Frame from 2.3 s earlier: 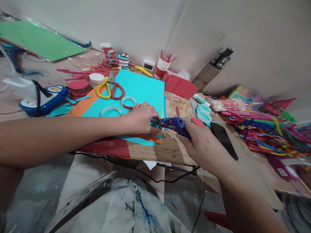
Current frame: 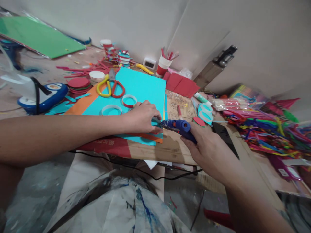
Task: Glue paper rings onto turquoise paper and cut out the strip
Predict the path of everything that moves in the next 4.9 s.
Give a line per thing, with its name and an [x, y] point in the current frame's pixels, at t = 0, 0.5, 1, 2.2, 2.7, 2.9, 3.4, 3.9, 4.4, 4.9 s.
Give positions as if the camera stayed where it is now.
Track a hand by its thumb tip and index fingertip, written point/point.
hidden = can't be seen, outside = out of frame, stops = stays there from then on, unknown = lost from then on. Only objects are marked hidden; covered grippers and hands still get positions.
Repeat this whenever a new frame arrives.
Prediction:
left hand: [161, 131]/[159, 122] [161, 131]/[159, 123] [162, 131]/[160, 120] [162, 132]/[159, 116] [163, 132]/[159, 117] [161, 120]/[160, 116] [161, 130]/[158, 119] [163, 130]/[158, 122] stops
right hand: [184, 135]/[181, 134] [184, 136]/[182, 135] [185, 134]/[185, 134] [181, 132]/[178, 127] [181, 132]/[179, 129] [182, 133]/[182, 133] [181, 133]/[183, 135] [181, 133]/[180, 131] stops

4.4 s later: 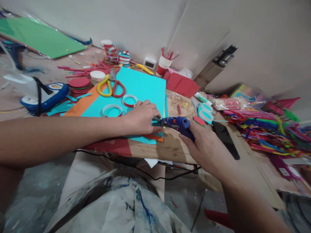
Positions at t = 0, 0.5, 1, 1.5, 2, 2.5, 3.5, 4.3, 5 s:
blue hot glue gun: [180, 124] [178, 124] [177, 125] [180, 125] [181, 125] [181, 125] [184, 119] stops
right hand: [182, 133]/[180, 131] [181, 132]/[178, 131] [181, 133]/[177, 130] [183, 133]/[180, 132] [182, 133]/[183, 134] [182, 133]/[181, 132] [185, 128]/[187, 130] [182, 126]/[182, 127] [180, 126]/[180, 125]

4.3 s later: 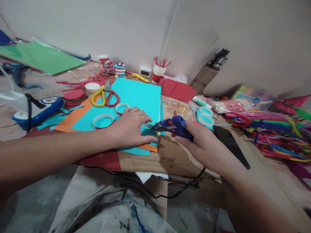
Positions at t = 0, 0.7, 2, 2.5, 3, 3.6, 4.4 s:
blue hot glue gun: [175, 126] [174, 126] [191, 110] [195, 109] [187, 103] [181, 109] [181, 109]
left hand: [155, 138]/[151, 124] [154, 137]/[148, 128] [155, 137]/[148, 126] [155, 137]/[149, 126] [154, 138]/[149, 126] [151, 124]/[147, 123] [149, 126]/[147, 125]
right hand: [175, 134]/[176, 135] [173, 134]/[175, 132] [185, 116]/[189, 118] [188, 112]/[192, 116] [178, 104]/[180, 105] [157, 137]/[158, 129] [155, 135]/[154, 128]

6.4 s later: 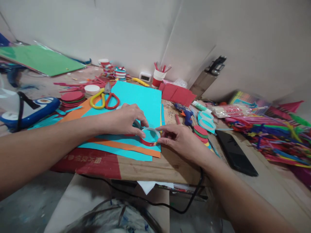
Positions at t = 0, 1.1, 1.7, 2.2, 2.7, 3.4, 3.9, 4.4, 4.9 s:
left hand: [144, 136]/[147, 130] [143, 138]/[146, 131] [143, 138]/[146, 131] [143, 138]/[146, 131] [147, 132]/[148, 125] [151, 130]/[151, 124] [155, 176]/[160, 146] [134, 170]/[152, 167] [135, 164]/[155, 167]
right hand: [156, 138]/[154, 131] [156, 139]/[154, 131] [156, 138]/[154, 131] [156, 139]/[155, 131] [159, 135]/[157, 129] [155, 181]/[149, 158] [161, 176]/[156, 172] [163, 181]/[156, 183] [116, 193]/[114, 183]

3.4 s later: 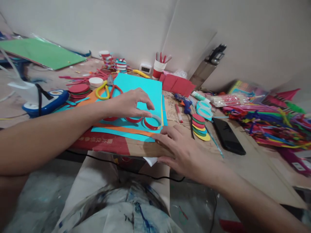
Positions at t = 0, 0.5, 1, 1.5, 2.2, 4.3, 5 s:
left hand: [154, 116]/[153, 112] [158, 150]/[162, 129] [141, 149]/[155, 145] [142, 143]/[158, 144] [143, 143]/[162, 145] [194, 112]/[190, 109] unknown
right hand: [158, 157]/[152, 139] [163, 152]/[159, 150] [165, 154]/[159, 157] [127, 166]/[124, 159] [123, 161]/[122, 157] [204, 95]/[204, 99] [205, 99]/[206, 101]

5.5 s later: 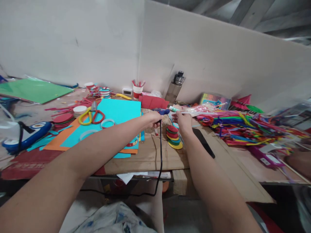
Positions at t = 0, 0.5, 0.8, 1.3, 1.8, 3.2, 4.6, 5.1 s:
blue hot glue gun: [162, 114] [164, 111] [164, 110] [165, 109] [165, 107] [162, 109] [145, 118] [141, 113]
red and white paper ring: [132, 142] [132, 142] [132, 142] [132, 142] [132, 142] [130, 138] [128, 137] [128, 137]
red and white paper ring: [89, 135] [89, 135] [89, 135] [89, 135] [89, 135] [89, 135] [110, 134] [108, 133]
long translucent glue stick: [195, 113] [201, 110] [201, 110] [201, 110] [202, 113] [202, 112] [180, 111] [175, 104]
left hand: [164, 118]/[163, 119] [166, 119]/[166, 123] [166, 118]/[166, 122] [167, 119]/[166, 122] [169, 122]/[168, 122] [137, 144]/[132, 129] [112, 144]/[116, 133] [109, 147]/[116, 130]
right hand: [176, 111]/[176, 113] [186, 103]/[184, 109] [185, 102]/[183, 108] [185, 101]/[184, 108] [185, 99]/[182, 109] [156, 116]/[157, 116] [141, 126]/[143, 126] [136, 121]/[140, 124]

